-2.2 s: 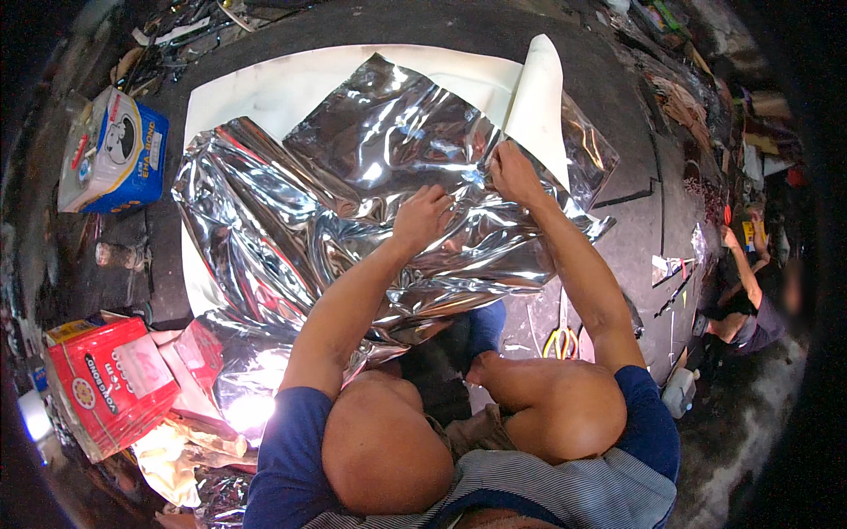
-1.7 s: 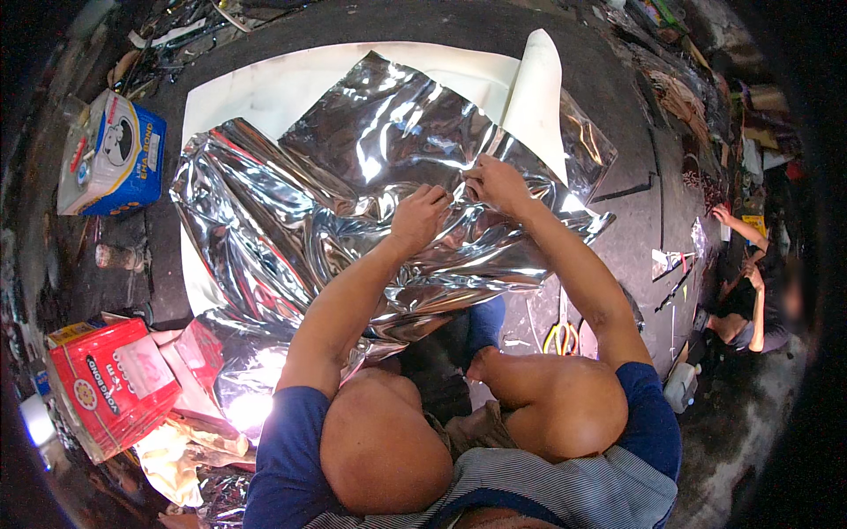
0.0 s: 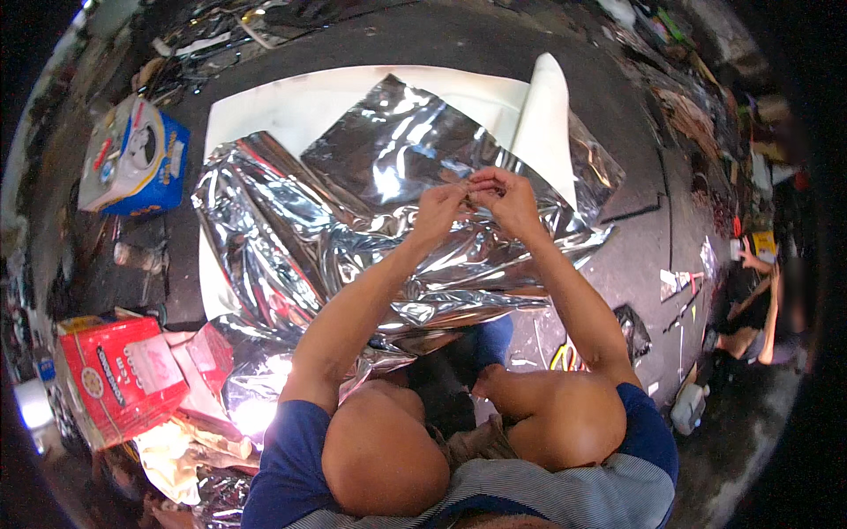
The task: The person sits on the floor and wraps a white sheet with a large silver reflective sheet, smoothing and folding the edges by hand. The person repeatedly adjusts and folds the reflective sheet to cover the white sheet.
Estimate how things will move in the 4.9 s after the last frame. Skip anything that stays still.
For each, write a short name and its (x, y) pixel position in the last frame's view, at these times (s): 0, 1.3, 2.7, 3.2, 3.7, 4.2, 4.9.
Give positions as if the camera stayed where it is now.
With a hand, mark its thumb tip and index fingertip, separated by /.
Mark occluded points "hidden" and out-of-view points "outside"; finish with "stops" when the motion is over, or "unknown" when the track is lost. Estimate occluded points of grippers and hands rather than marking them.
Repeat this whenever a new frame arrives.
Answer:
large silver reflective sheet: (377, 238) (356, 248) (389, 229) (403, 212) (399, 222) (379, 234) (369, 221)
left hand: (470, 193)/(477, 196) (78, 235)/(60, 239) (335, 114)/(337, 102) (142, 96)/(132, 74) (408, 154)/(408, 126) (481, 200)/(475, 170) (459, 191)/(458, 160)
right hand: (482, 192)/(483, 177) (514, 171)/(516, 166) (494, 148)/(486, 144) (631, 70)/(626, 65) (521, 131)/(530, 141) (531, 205)/(513, 186) (524, 155)/(510, 151)

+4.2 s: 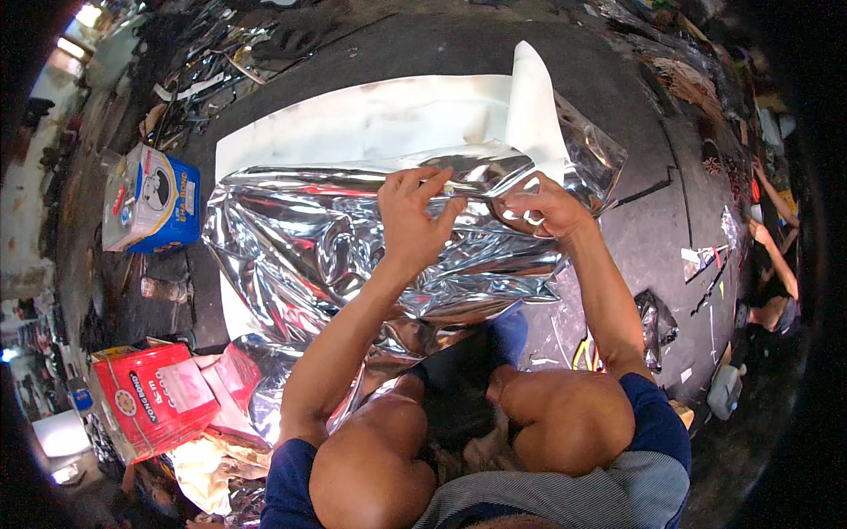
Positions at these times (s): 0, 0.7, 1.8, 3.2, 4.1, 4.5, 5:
large silver reflective sheet: (373, 251) (357, 241) (351, 243) (367, 259) (381, 241) (390, 240) (390, 235)
left hand: (460, 204)/(450, 175) (432, 200)/(423, 171) (407, 165)/(402, 155) (393, 139)/(389, 124) (389, 141)/(386, 136) (379, 131)/(389, 134) (385, 123)/(387, 130)
right hand: (514, 200)/(499, 184) (496, 151)/(484, 149) (488, 132)/(474, 132) (505, 133)/(476, 138) (477, 87)/(472, 99) (476, 80)/(473, 95) (469, 78)/(460, 91)

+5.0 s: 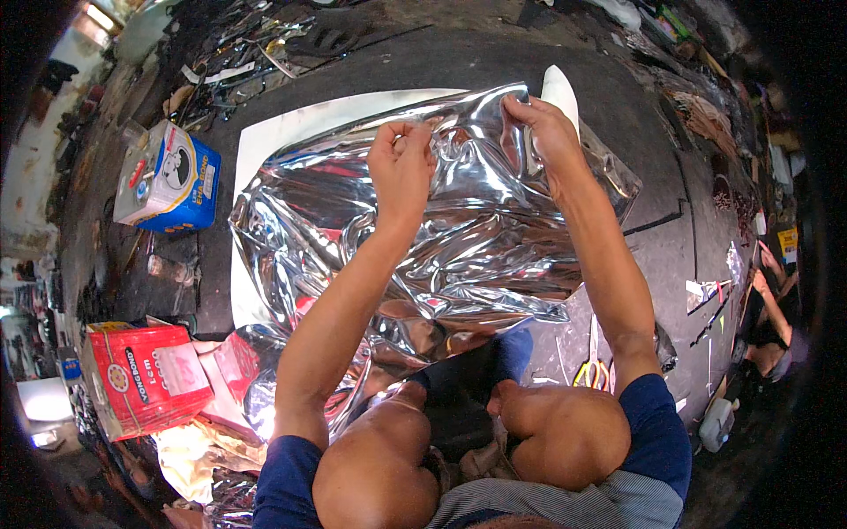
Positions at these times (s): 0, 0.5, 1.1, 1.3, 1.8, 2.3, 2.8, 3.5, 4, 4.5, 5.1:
large silver reflective sheet: (417, 238) (411, 233) (416, 213) (422, 214) (426, 218) (431, 226) (422, 209) (420, 216) (423, 233) (426, 222) (411, 221)
white sheet: (377, 104) (377, 104) (377, 104) (377, 104) (377, 104) (377, 104) (377, 104) (568, 126) (566, 165) (570, 158) (570, 158)
left hand: (424, 129)/(425, 136) (446, 142)/(444, 154) (437, 125)/(438, 131) (411, 178)/(414, 179) (191, 194)/(173, 192) (427, 137)/(344, 70) (446, 266)/(434, 212) (406, 311)/(412, 240) (439, 231)/(422, 211) (491, 234)/(480, 179) (488, 206)/(467, 160)
right hand: (508, 95)/(497, 107) (494, 83)/(488, 99) (484, 21)/(476, 29) (502, 35)/(496, 43) (502, 40)/(506, 51) (449, 51)/(450, 62) (536, 169)/(559, 162) (573, 142)/(584, 146) (676, 287)/(686, 286) (502, 171)/(508, 152) (501, 190)/(504, 168)

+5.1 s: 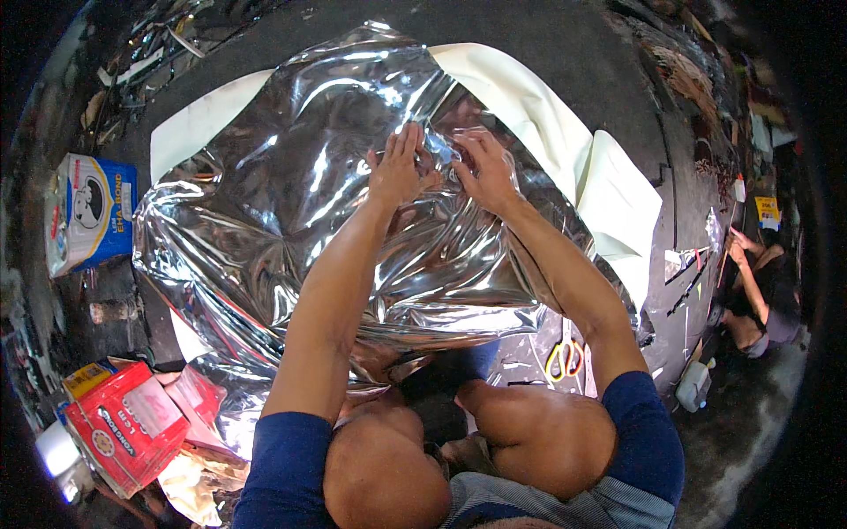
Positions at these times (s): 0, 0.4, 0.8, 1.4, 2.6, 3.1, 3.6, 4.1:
right hand: (456, 163)/(459, 136) (447, 163)/(444, 142) (443, 161)/(445, 140) (444, 163)/(444, 145) (453, 153)/(458, 142) (442, 146)/(445, 143) (448, 146)/(455, 139) (455, 155)/(461, 146)

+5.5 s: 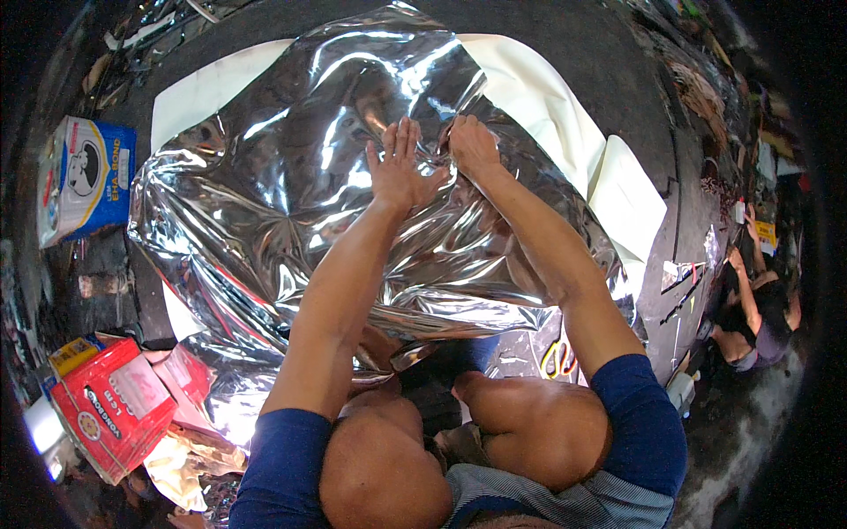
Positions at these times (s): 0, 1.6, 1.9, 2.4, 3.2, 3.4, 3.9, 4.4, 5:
right hand: (457, 135)/(461, 128) (478, 121)/(473, 128) (481, 111)/(478, 117) (478, 143)/(483, 140) (478, 128)/(479, 136) (482, 129)/(486, 134) (483, 150)/(491, 147) (473, 120)/(474, 110) (460, 113)/(465, 109)

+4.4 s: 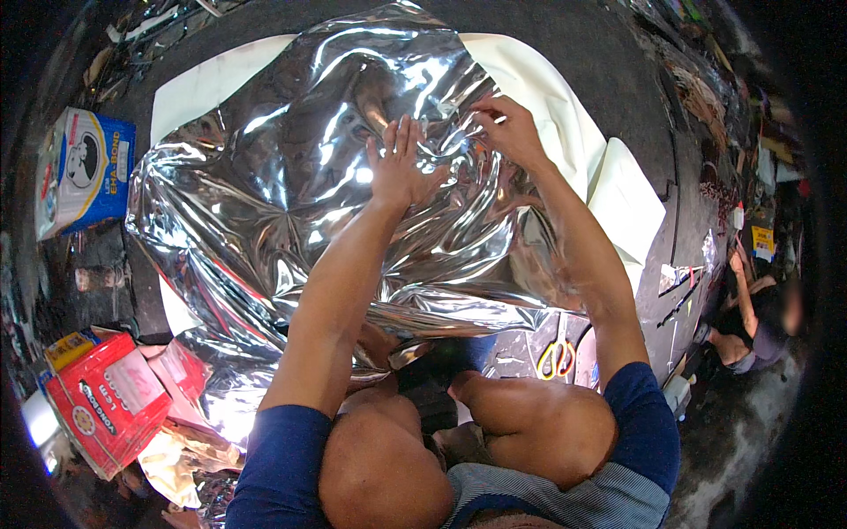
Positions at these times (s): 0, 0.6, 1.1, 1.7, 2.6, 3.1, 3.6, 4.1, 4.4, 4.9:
right hand: (476, 119)/(477, 109) (463, 112)/(468, 108) (463, 110)/(467, 103) (461, 126)/(461, 119) (465, 116)/(464, 105) (564, 3)/outside (455, 94)/(452, 89) (441, 118)/(460, 97) (452, 107)/(464, 101) (452, 107)/(461, 100)

